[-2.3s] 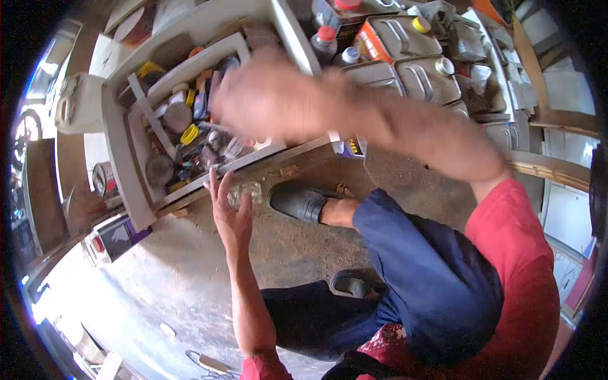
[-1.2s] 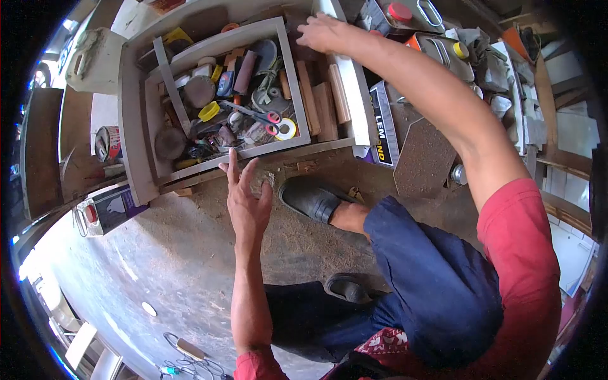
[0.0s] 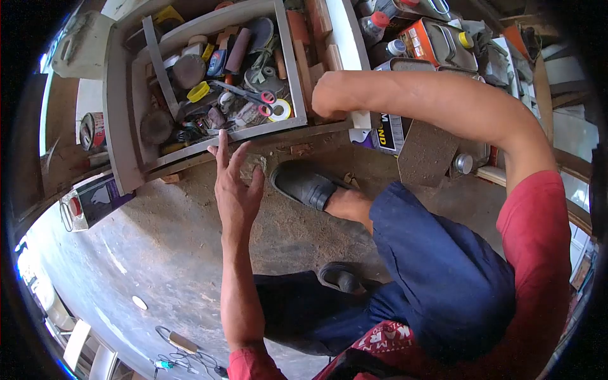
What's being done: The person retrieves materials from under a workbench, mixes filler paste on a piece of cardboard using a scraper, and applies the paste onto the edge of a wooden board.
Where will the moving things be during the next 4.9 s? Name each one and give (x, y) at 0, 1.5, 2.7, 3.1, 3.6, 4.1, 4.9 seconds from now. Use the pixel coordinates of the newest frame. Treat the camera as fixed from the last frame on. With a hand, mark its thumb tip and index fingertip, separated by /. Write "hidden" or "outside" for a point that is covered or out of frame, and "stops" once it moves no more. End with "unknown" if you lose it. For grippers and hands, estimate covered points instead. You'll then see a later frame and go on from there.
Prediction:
left hand: (257, 169)/(249, 143) (260, 170)/(254, 144) (265, 167)/(251, 141) (256, 163)/(240, 143) (216, 166)/(198, 141) unknown
right hand: (344, 111)/(335, 109) (317, 35)/(314, 32) (291, 119)/(290, 101) (335, 336)/(301, 309) (504, 377)/(467, 350) (492, 375)/(524, 365) (491, 354)/(529, 337)

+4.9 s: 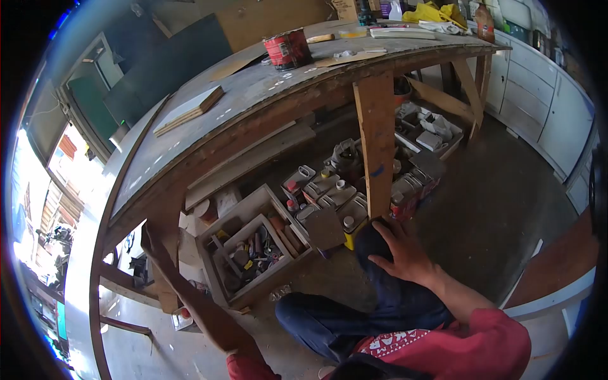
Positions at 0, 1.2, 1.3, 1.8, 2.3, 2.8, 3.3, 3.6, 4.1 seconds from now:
small white hardener tube with yellow nozzle: hidden (295, 39) (295, 39) (302, 37) (354, 21) (360, 37) (353, 45) (352, 48) (348, 22)
left hand: (146, 227)/(149, 218) (273, 376)/(284, 372) outside (281, 376)/(284, 376) (362, 4)/(360, 25) (382, 42)/(383, 57) (389, 90)/(389, 103) (388, 102)/(388, 112) (358, 22)/(355, 37)
right hand: (373, 258)/(377, 223) (457, 135)/(452, 146) (379, 5)/(388, 13) (306, 31)/(292, 32) (356, 7)/(360, 16) (353, 27)/(367, 37) (346, 38)/(357, 40) (348, 43)/(356, 39) (343, 16)/(353, 22)

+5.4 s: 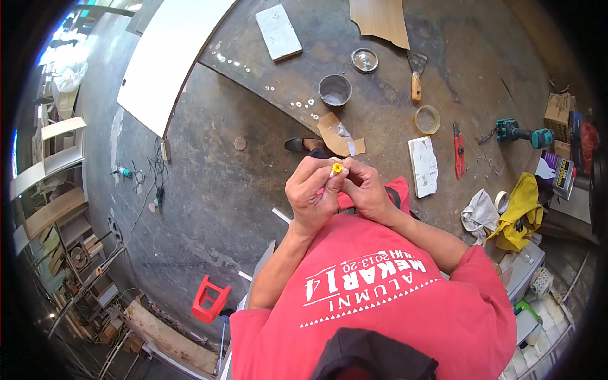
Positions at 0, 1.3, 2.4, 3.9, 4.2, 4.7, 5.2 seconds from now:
small white hardener tube with yellow nozzle: (336, 171) (307, 157) (278, 155) (264, 160) (264, 159) (302, 174) (319, 197)
large jagged brown veneer sheet: (380, 18) (380, 18) (380, 18) outside (372, 7) stops
thin small splinter stick: hidden hidden hidden hidden (360, 23) (328, 164) (333, 191)
left hand: (344, 169)/(341, 166) (310, 158)/(313, 168) (283, 156)/(288, 164) (266, 160)/(275, 165) (267, 159)/(275, 164) (307, 177)/(306, 178) (324, 201)/(317, 199)
right hand: (335, 178)/(331, 173) (401, 106)/(401, 102) (484, 152)/(484, 151) (369, 35)/(367, 34) (364, 27)/(363, 28) (340, 165)/(336, 161) (341, 192)/(342, 186)

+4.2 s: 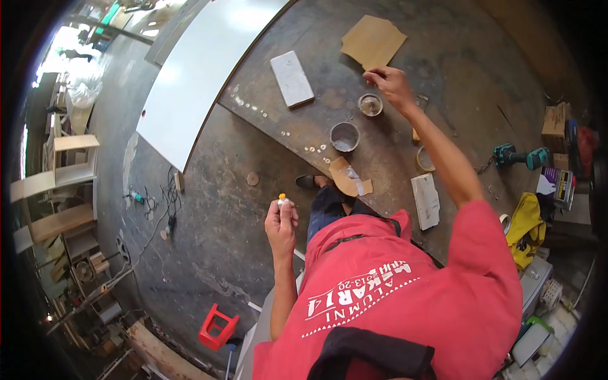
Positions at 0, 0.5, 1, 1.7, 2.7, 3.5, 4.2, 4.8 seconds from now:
small white hardener tube with yellow nozzle: (283, 201) (319, 217) (333, 235) (330, 231) (331, 229) (336, 236) (338, 230) (326, 223)
thin small splinter stick: (366, 72) (341, 209) (345, 231) (344, 227) (345, 222) (347, 231) (348, 226) (353, 212)
left hand: (286, 201)/(293, 205) (323, 219)/(322, 220) (337, 239)/(331, 237) (335, 236)/(329, 235) (335, 231)/(328, 232) (335, 239)/(336, 247) (341, 234)/(333, 235) (329, 226)/(324, 225)
right hand: (369, 76)/(368, 77) (351, 210)/(347, 206) (352, 232)/(352, 227) (353, 227)/(354, 224) (353, 220)/(353, 224) (357, 225)/(355, 225) (353, 224)/(353, 220) (362, 208)/(359, 212)

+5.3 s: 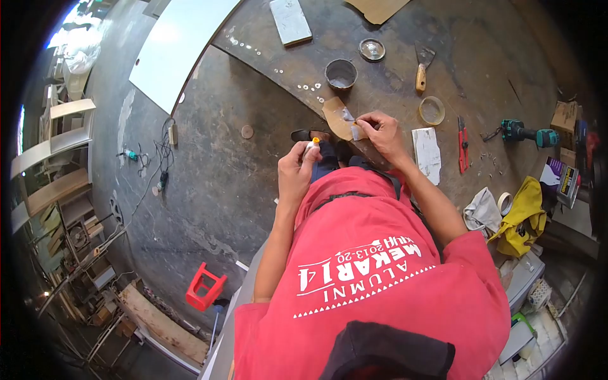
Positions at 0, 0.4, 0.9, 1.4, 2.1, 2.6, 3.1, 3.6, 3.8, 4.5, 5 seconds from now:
small white hardener tube with yellow nozzle: (312, 148) (317, 142) (312, 143) (332, 137) (327, 136) (322, 135) (331, 137) (378, 84) (385, 77) (375, 69) (375, 69)
thin small splinter stick: (353, 122) (350, 122) (343, 124) (343, 129) (345, 131) (348, 131) (353, 120) (400, 126) (405, 140) (404, 134) (373, 90)
left hand: (316, 148)/(316, 149) (323, 144)/(326, 143) (318, 146)/(321, 146) (333, 141)/(336, 140) (330, 139)/(331, 140) (327, 139)/(330, 135) (332, 142)/(332, 133) (381, 89)/(374, 84) (382, 71)/(377, 61) (326, 140)/(327, 139) (332, 128)/(332, 130)
right hand: (361, 122)/(360, 120) (358, 121)/(356, 122) (349, 134)/(351, 134) (353, 142)/(352, 139) (351, 148)/(348, 139) (356, 137)/(356, 133) (364, 120)/(362, 120) (405, 129)/(402, 129) (409, 143)/(406, 144) (409, 136)/(409, 136) (379, 89)/(379, 86)

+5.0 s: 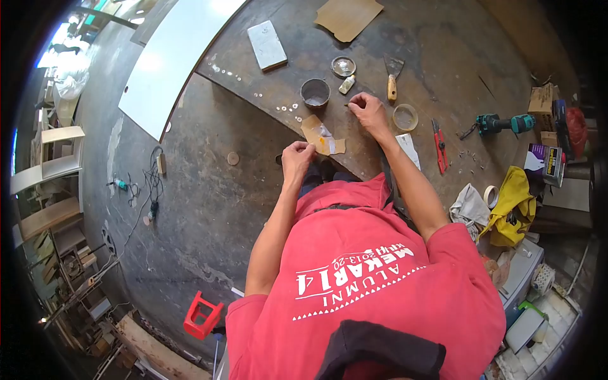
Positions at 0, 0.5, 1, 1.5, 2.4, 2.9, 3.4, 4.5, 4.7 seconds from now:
small brown cardboard mixing piece: (317, 134) (317, 132) (301, 141) (304, 143) (297, 139) (299, 143) (305, 152) (287, 153) (289, 153)
small flat scraper chip: (338, 146) (339, 147) (324, 143) (312, 136) (313, 153) (314, 157) (313, 141) (307, 148) (314, 149)
left hand: (311, 145)/(312, 147) (311, 141)/(311, 143) (299, 153)/(297, 157) (302, 157)/(301, 164) (294, 148)/(297, 157) (295, 151)/(296, 159) (295, 153)/(294, 162) (274, 152)/(275, 150) (274, 153)/(275, 151)
right hand: (353, 103)/(352, 101) (342, 150)/(342, 137) (330, 141)/(327, 134) (327, 139)/(322, 133) (328, 159)/(320, 152) (327, 157)/(321, 152) (330, 145)/(322, 138) (325, 163)/(314, 153) (334, 166)/(319, 157)

